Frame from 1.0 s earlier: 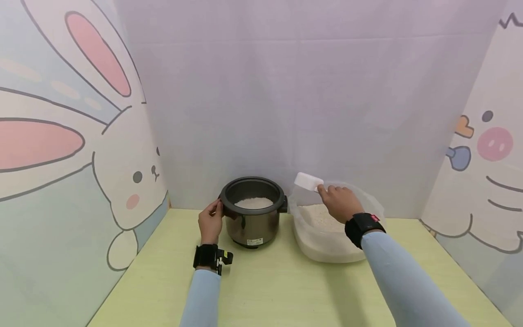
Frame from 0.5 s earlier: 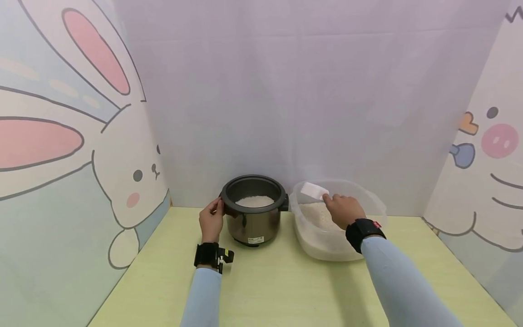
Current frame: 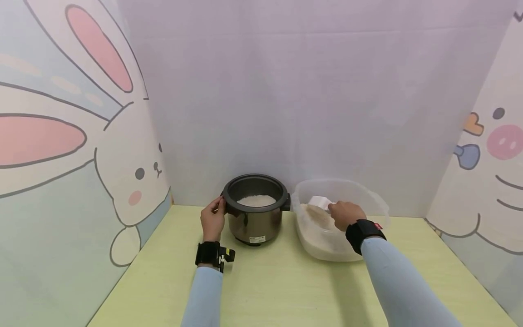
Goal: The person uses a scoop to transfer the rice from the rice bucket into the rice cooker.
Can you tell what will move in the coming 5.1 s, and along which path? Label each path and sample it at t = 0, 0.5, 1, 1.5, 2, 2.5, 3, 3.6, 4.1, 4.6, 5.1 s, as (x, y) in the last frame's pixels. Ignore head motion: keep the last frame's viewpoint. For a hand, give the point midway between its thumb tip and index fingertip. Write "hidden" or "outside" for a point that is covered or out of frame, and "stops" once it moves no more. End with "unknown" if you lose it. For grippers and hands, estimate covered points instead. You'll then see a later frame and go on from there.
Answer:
white plastic rice scoop: (320, 205) (321, 211) (319, 214) (317, 216) (316, 217) (316, 219) (315, 218) (314, 215) (313, 214) (314, 210) (316, 201)
right hand: (336, 216) (336, 220) (335, 224) (330, 224) (329, 224) (326, 225) (326, 224) (327, 220) (329, 219) (331, 214) (334, 207)

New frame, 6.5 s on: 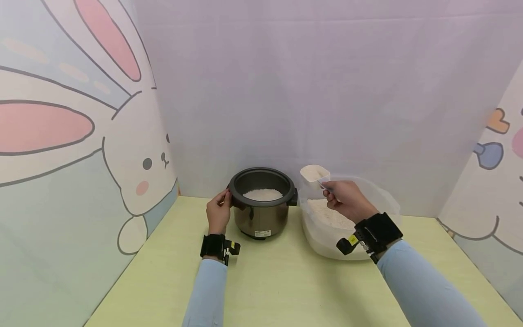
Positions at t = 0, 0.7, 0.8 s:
white plastic rice scoop: (315, 176) (299, 164) hidden
right hand: (325, 183) (306, 176) unknown

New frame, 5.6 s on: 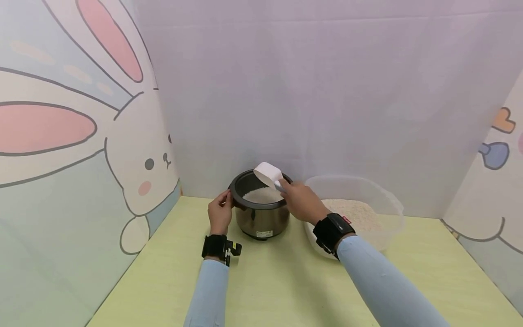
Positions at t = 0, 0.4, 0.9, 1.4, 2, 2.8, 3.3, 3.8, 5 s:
white plastic rice scoop: (269, 175) (272, 177) (290, 168) (316, 170) (330, 198) (333, 217) (334, 220) (334, 222) (324, 215)
right hand: (284, 189) (289, 190) (306, 184) (331, 186) (347, 209) (349, 224) (347, 228) (345, 230) (336, 220)

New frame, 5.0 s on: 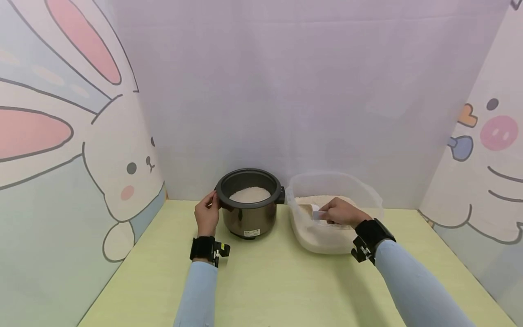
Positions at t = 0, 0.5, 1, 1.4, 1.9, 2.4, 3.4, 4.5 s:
white plastic rice scoop: (310, 212) (309, 209) (309, 203) (308, 200) (312, 193) (314, 181) (287, 167) (274, 163)
right hand: (321, 215) (322, 212) (324, 207) (326, 203) (332, 200) (330, 187) (297, 172) (282, 173)

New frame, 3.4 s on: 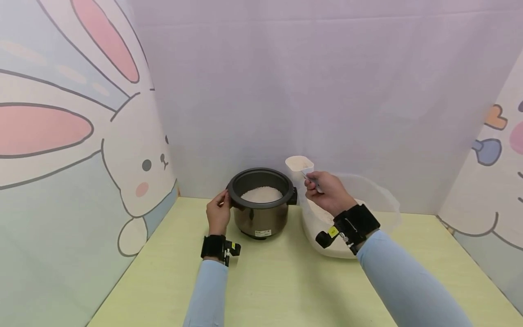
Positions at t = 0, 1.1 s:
white plastic rice scoop: (300, 167) (287, 163)
right hand: (311, 173) (295, 173)

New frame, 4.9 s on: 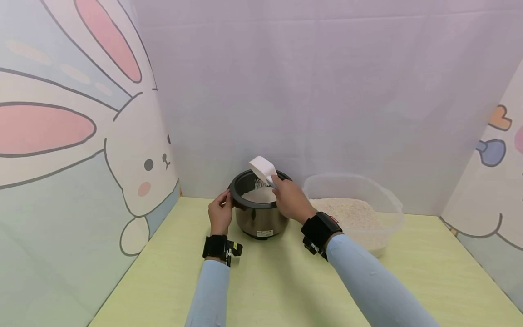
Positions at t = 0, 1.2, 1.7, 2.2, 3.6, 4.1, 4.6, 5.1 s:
white plastic rice scoop: (263, 170) (299, 168) (332, 176) (347, 206) hidden hidden hidden (339, 221)
right hand: (276, 183) (320, 182) (351, 189) (366, 213) unknown

